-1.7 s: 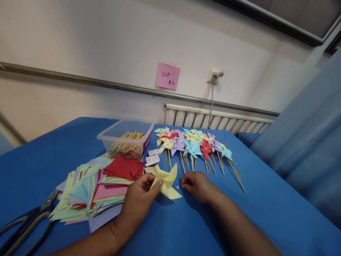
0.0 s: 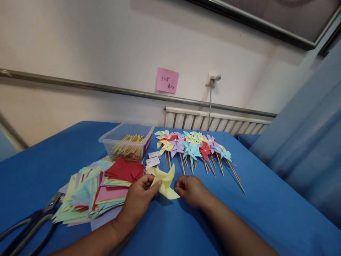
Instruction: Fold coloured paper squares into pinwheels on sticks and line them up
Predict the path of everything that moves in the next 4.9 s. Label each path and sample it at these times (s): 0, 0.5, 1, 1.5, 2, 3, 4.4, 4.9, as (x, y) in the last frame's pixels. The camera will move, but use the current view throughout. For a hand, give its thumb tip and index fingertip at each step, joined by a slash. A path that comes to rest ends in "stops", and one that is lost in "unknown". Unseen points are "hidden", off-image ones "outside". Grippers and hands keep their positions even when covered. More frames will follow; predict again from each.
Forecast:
right hand: (178, 189)/(177, 192) (176, 186)/(176, 188) (179, 189)/(177, 191) (176, 174)/(179, 177) (173, 178)/(179, 180) (179, 189)/(177, 192) stops

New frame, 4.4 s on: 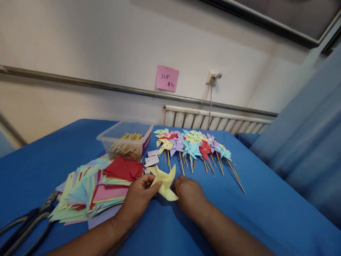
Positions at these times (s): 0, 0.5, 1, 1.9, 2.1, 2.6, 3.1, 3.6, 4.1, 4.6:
left hand: (164, 182)/(159, 185) (164, 182)/(159, 185) (163, 182)/(159, 186) (165, 186)/(160, 190) (165, 187)/(161, 189) (165, 188)/(162, 189) (165, 188)/(162, 189) (167, 191)/(166, 192) (168, 189)/(165, 191) (166, 186)/(163, 189)
right hand: (179, 192)/(176, 191) (180, 190)/(177, 190) (184, 185)/(182, 187) (170, 190)/(168, 193) (170, 190)/(169, 194) (170, 189)/(169, 193) (170, 190)/(169, 194) (171, 189)/(173, 172) (168, 186)/(174, 171) (167, 188)/(167, 181)

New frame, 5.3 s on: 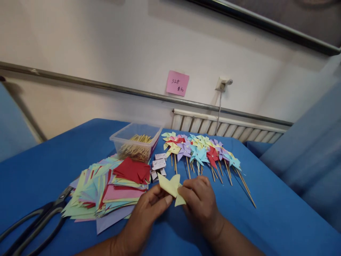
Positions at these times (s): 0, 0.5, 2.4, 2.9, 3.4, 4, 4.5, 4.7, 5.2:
yellow paper pinwheel: (173, 188) (168, 189) (181, 208) (173, 186) (172, 185) stops
wooden stick: hidden hidden (145, 120) (181, 189) (177, 197) (180, 202) (181, 207) stops
left hand: (173, 195)/(178, 186) (169, 188)/(169, 194) (177, 209)/(174, 209) (175, 184)/(172, 190) unknown
right hand: (183, 195)/(178, 193) (176, 199)/(169, 195) (145, 125)/(146, 122) (183, 186)/(179, 190) (175, 192)/(173, 200) stops

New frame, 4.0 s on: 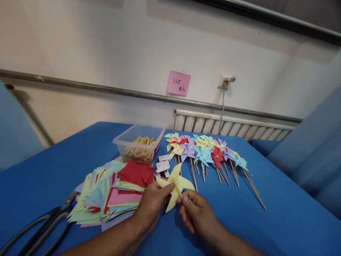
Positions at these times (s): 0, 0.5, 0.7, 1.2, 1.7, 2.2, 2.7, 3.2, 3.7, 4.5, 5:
yellow paper pinwheel: (175, 186) (175, 186) (175, 186) (175, 186) (175, 186) (175, 186) (175, 186) (176, 186) (175, 185) (183, 176) (174, 185)
wooden stick: (186, 205) (187, 211) (188, 208) (187, 209) (187, 209) (188, 210) (187, 210) (189, 210) (185, 203) (190, 204) (186, 212)
left hand: (177, 184)/(175, 189) (178, 185)/(176, 189) (178, 184)/(177, 187) (178, 185)/(177, 186) (178, 185)/(176, 185) (178, 185)/(176, 187) (177, 185)/(175, 188) (177, 188)/(171, 182) (176, 187)/(170, 177) (171, 182)/(167, 174) (173, 184)/(173, 188)
right hand: (182, 193)/(178, 204) (182, 194)/(179, 204) (183, 193)/(180, 204) (182, 193)/(181, 205) (181, 195)/(182, 205) (180, 197)/(183, 205) (181, 197)/(182, 206) (181, 195)/(181, 206) (182, 195)/(184, 205) (187, 189)/(183, 199) (181, 198)/(177, 209)

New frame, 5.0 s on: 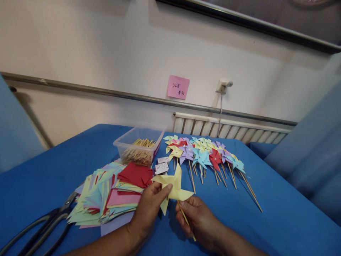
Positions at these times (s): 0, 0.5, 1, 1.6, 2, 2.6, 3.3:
yellow paper pinwheel: (172, 187) (171, 186) (169, 186) (166, 183) (180, 169) (227, 157) (223, 158)
wooden stick: (183, 213) (183, 214) (182, 214) (178, 205) (188, 191) (231, 174) (229, 175)
small metal tack: hidden hidden hidden hidden (180, 168) (227, 157) (223, 158)
left hand: (172, 186)/(171, 189) (173, 183)/(174, 196) (175, 186)/(174, 188) (174, 182)/(169, 192) (174, 181)/(171, 174) (175, 184)/(173, 182) (177, 189)/(175, 186)
right hand: (179, 200)/(175, 210) (178, 198)/(173, 209) (176, 199)/(173, 207) (177, 210)/(180, 215) (188, 193)/(190, 199) (230, 173)/(231, 180) (230, 174)/(232, 180)

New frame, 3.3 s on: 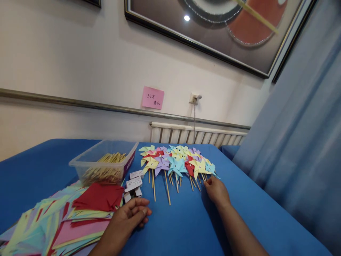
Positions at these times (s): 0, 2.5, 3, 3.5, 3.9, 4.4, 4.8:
wooden stick: (205, 182) (204, 190) stops
red paper square: (100, 197) (100, 197) (100, 197) (100, 197) (100, 197) (102, 207) (103, 201)
left hand: (150, 208)/(149, 205) (162, 224)/(161, 220) (158, 238)/(160, 230) (154, 248)/(158, 241) (122, 228)/(130, 223) (93, 225)/(101, 212) (98, 209)/(102, 209)

